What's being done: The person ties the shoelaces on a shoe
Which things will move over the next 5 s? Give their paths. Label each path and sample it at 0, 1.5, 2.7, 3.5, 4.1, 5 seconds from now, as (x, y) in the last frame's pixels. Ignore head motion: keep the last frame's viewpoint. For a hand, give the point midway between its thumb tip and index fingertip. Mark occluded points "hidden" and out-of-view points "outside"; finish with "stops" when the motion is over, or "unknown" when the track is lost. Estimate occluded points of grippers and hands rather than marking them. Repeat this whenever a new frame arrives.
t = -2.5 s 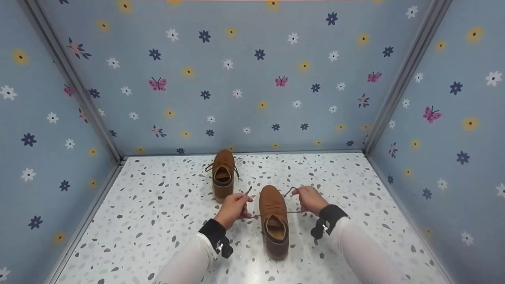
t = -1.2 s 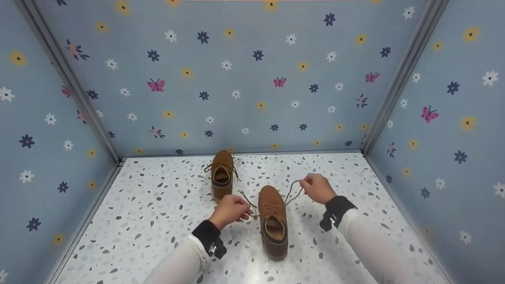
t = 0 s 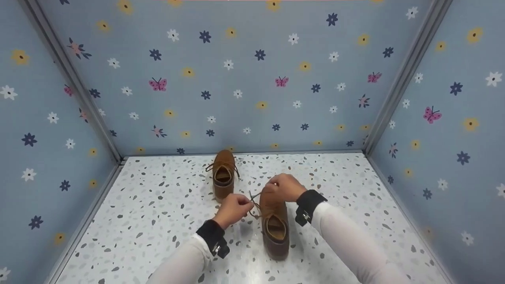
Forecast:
left hand: (247, 202) (249, 201) (243, 209) (238, 211) (237, 211) (247, 204)
right hand: (263, 183) (262, 212) (267, 208) (267, 208) (268, 203) (276, 196)

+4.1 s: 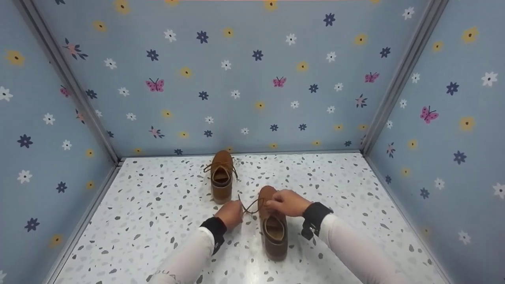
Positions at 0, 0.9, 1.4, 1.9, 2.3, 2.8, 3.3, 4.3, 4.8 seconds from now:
brown shoelace: (260, 207) (264, 207) (270, 208) (272, 209) (269, 209) (271, 209) stops
left hand: (235, 212) (245, 205) (258, 209) (263, 218) (252, 203) (260, 204) (259, 204) (266, 207) (266, 207)
right hand: (266, 203) (274, 196) (276, 195) (276, 196) (275, 195) (275, 196) (275, 196) (271, 194) (268, 194)

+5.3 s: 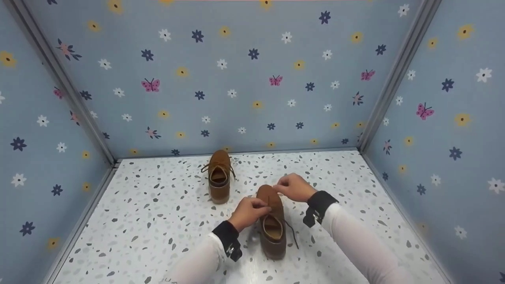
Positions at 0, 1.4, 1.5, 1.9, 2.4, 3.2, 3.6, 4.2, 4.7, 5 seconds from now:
right hand: (272, 187) (270, 209) stops

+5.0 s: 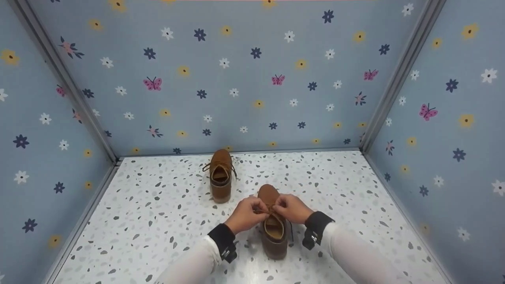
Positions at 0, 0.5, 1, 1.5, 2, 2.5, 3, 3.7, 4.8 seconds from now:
left hand: (262, 211) (263, 209) (252, 196) (260, 203) stops
right hand: (270, 205) (269, 203) (269, 203) (268, 203) (268, 204) (269, 202) (268, 206) (264, 218) (275, 206)

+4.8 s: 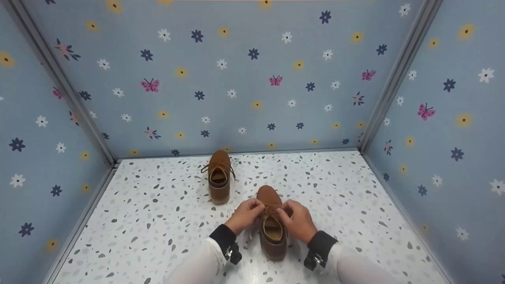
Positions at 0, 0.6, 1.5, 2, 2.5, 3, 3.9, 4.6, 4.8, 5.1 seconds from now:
left hand: (259, 204) (258, 202) (260, 199) (260, 202) (256, 202) (254, 203) (245, 206) (239, 208) stops
right hand: (274, 207) (276, 201) (275, 201) (278, 202) (286, 199) (292, 198) (296, 203) stops

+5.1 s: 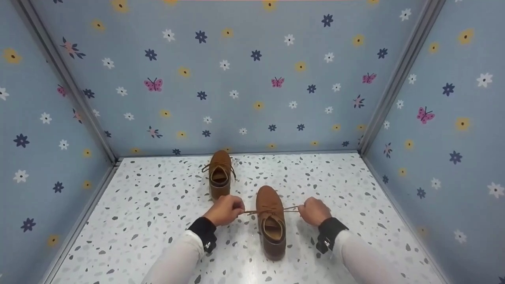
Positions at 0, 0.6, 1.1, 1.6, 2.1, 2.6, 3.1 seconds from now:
brown suede shoe: (271, 222) (271, 222) (271, 222) (272, 221) (270, 218) (256, 202) (250, 184)
brown shoelace: (270, 211) (270, 211) (270, 211) (270, 211) (269, 207) (255, 193) (250, 176)
left hand: (238, 208) (245, 206) (253, 208) (269, 239) (263, 236) (252, 219) (246, 199)
right hand: (298, 206) (291, 209) (293, 210) (292, 203) (275, 214) (260, 215) (252, 196)

